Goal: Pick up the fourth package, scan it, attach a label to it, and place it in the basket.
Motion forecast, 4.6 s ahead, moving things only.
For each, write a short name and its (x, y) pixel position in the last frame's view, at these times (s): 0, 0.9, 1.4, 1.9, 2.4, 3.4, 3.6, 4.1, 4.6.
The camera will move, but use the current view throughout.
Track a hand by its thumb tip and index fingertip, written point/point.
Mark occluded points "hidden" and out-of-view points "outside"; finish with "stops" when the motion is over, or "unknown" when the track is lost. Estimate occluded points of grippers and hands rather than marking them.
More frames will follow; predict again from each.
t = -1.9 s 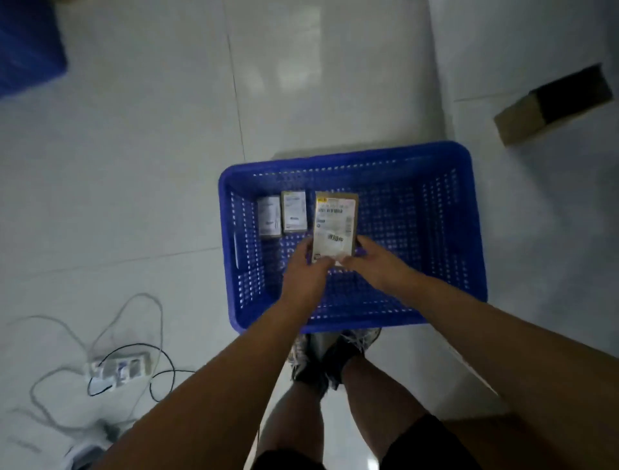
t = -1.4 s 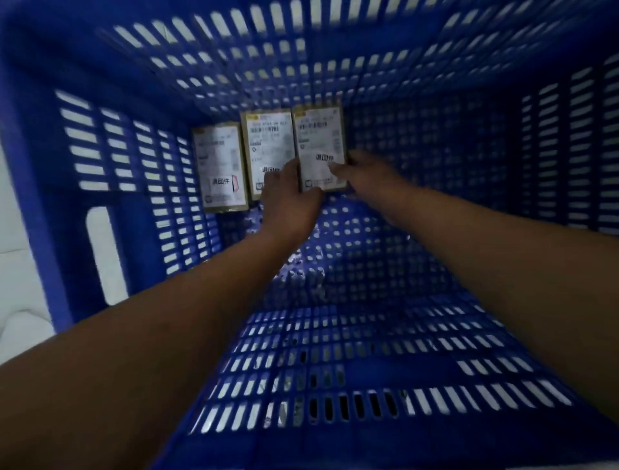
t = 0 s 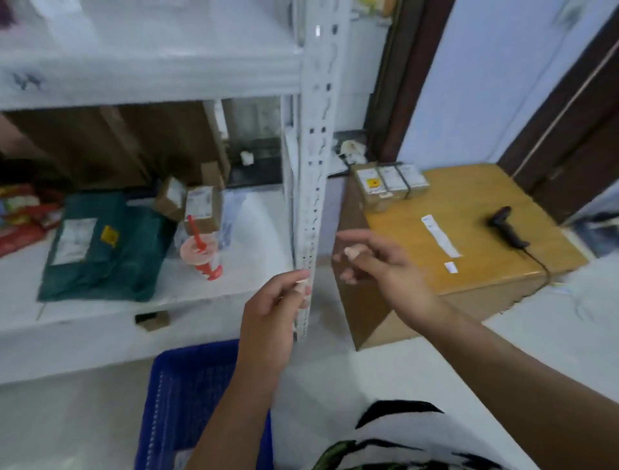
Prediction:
brown box with yellow fragile sticker: (371, 186) (371, 186) (371, 186) (432, 189) (481, 221) (488, 215) stops
black handheld barcode scanner: (506, 228) (506, 228) (506, 228) (506, 228) (500, 221) (509, 200) (511, 203) (513, 196) (517, 194)
left hand: (300, 288)/(313, 273) (425, 223)/(426, 211) (377, 185)/(364, 194) (444, 195)/(430, 194) (490, 232)/(468, 231) (490, 225)/(464, 233) (470, 233)/(452, 237) (463, 254)/(442, 254) (457, 259)/(448, 260)
right hand: (351, 256)/(341, 241) (454, 202)/(446, 198) (393, 191)/(393, 188) (457, 191)/(454, 190) (507, 222)/(507, 220) (508, 193)/(507, 200) (510, 196)/(505, 201) (508, 191)/(512, 197) (512, 188)/(514, 195)

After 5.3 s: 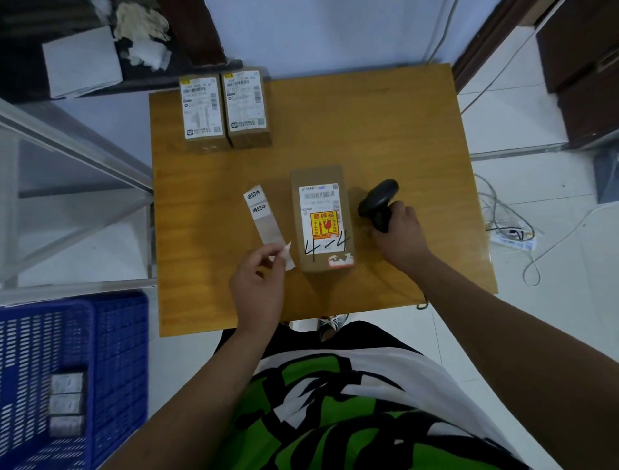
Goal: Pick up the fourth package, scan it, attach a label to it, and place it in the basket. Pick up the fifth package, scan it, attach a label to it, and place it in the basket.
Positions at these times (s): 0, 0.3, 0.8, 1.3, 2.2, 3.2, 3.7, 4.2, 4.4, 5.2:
brown box with yellow fragile sticker: (322, 218) (322, 218) (322, 218) (322, 218) outside outside (51, 366) (68, 360) stops
black handheld barcode scanner: (378, 205) (371, 216) (382, 217) stops
small white sticker with black characters: (285, 251) (317, 226) (327, 232) (326, 227) outside outside (48, 367) (32, 378) hidden hidden
left hand: (281, 252)/(282, 244) (310, 242)/(311, 232) (313, 239)/(316, 220) (316, 215)/(311, 220) outside outside (56, 377)/(56, 377) (33, 396)/(33, 391) outside outside
right hand: (371, 229)/(387, 216) (367, 230)/(395, 218) (331, 220)/(335, 229) (326, 218)/(350, 205) outside outside (45, 363)/(51, 360) (39, 366)/(46, 349) outside outside

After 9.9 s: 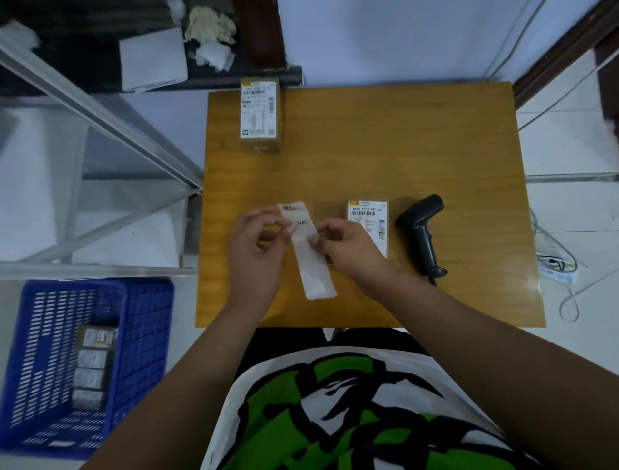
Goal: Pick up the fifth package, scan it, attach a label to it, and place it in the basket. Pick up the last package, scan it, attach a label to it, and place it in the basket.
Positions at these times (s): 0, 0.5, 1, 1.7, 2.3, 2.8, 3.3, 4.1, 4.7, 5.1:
small box with white shipping label: (368, 224) (368, 224) (368, 224) (307, 250) outside outside (91, 403) outside hidden hidden
white label backing strip: (309, 251) (302, 261) (292, 279) stops
small white sticker with black characters: (301, 224) (307, 234) (367, 242) (309, 254) outside outside hidden hidden hidden hidden
small white sticker with black characters: (292, 208) (310, 208) stops
left hand: (293, 227)/(291, 224) (296, 227)/(299, 222) (361, 237)/(355, 231) (291, 250)/(291, 250) outside outside (86, 410)/(94, 408) outside outside (95, 336)/(109, 322)
right hand: (312, 241)/(307, 240) (310, 245)/(306, 248) (373, 239)/(375, 248) (326, 275)/(343, 251) outside outside (91, 405)/(100, 399) outside outside (199, 328)/(194, 307)

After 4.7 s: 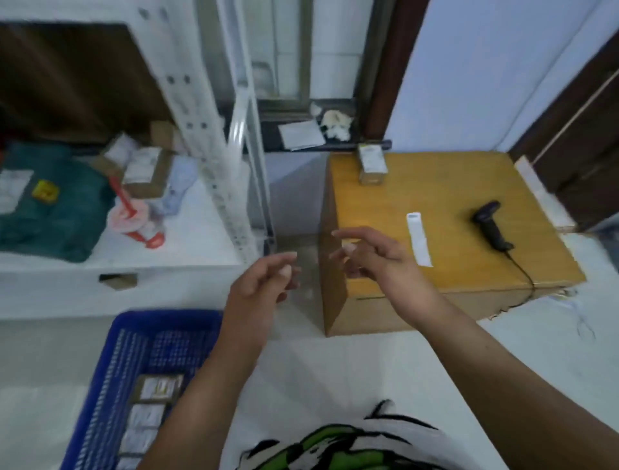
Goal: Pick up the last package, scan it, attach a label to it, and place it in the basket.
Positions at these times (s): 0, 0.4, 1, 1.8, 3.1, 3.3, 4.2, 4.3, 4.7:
small box with white shipping label: (371, 163) (371, 163) (371, 163) (455, 213) (489, 186) stops
black handheld barcode scanner: (490, 226) (490, 226) (490, 226) (490, 226) (481, 196) (482, 197) (483, 215) stops
white label backing strip: (419, 239) (419, 239) (419, 239) (419, 239) (421, 235) (429, 241) (490, 194) (487, 190) (450, 223)
small white sticker with black characters: (413, 216) (413, 216) (413, 216) (413, 216) (411, 217) (414, 221) (474, 179) (473, 181) (419, 185)
left hand: (281, 273)/(296, 260) (395, 218)/(404, 209) (371, 163)/(358, 167) (445, 242)/(437, 228) (419, 218)/(414, 211) (415, 217)/(414, 217) (485, 182)/(474, 172) (482, 183)/(472, 177) (424, 188)/(430, 191)
right hand: (349, 250)/(337, 241) (461, 201)/(452, 195) (383, 171)/(392, 166) (466, 235)/(465, 232) (476, 188)/(476, 198) (477, 190)/(477, 200) (489, 180)/(481, 183) (485, 179)/(475, 184) (441, 203)/(437, 206)

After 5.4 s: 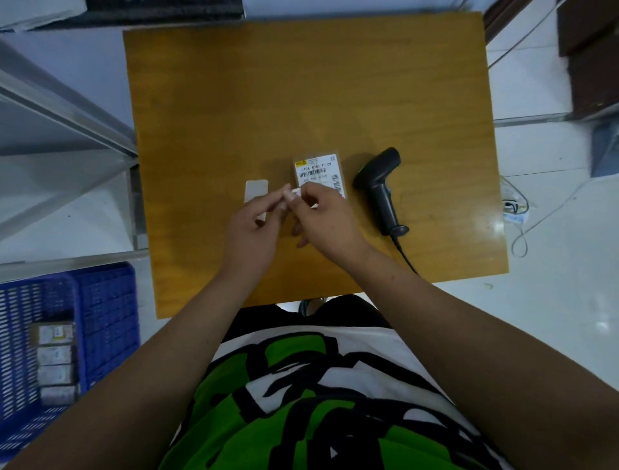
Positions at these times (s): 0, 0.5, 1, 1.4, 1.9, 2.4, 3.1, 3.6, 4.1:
small box with white shipping label: (320, 180) (323, 194) (290, 193) outside outside outside (70, 379) (55, 394) hidden
small white sticker with black characters: (294, 194) (322, 199) (291, 200) outside outside outside (75, 380) (60, 393) hidden
left hand: (285, 201)/(290, 184) (307, 194)/(305, 194) (281, 200)/(280, 192) outside outside outside (74, 382)/(78, 379) (57, 397)/(58, 394) outside
right hand: (290, 190)/(299, 212) (321, 199)/(331, 207) (300, 208)/(318, 215) outside outside outside (69, 380)/(77, 368) (54, 391)/(59, 370) outside

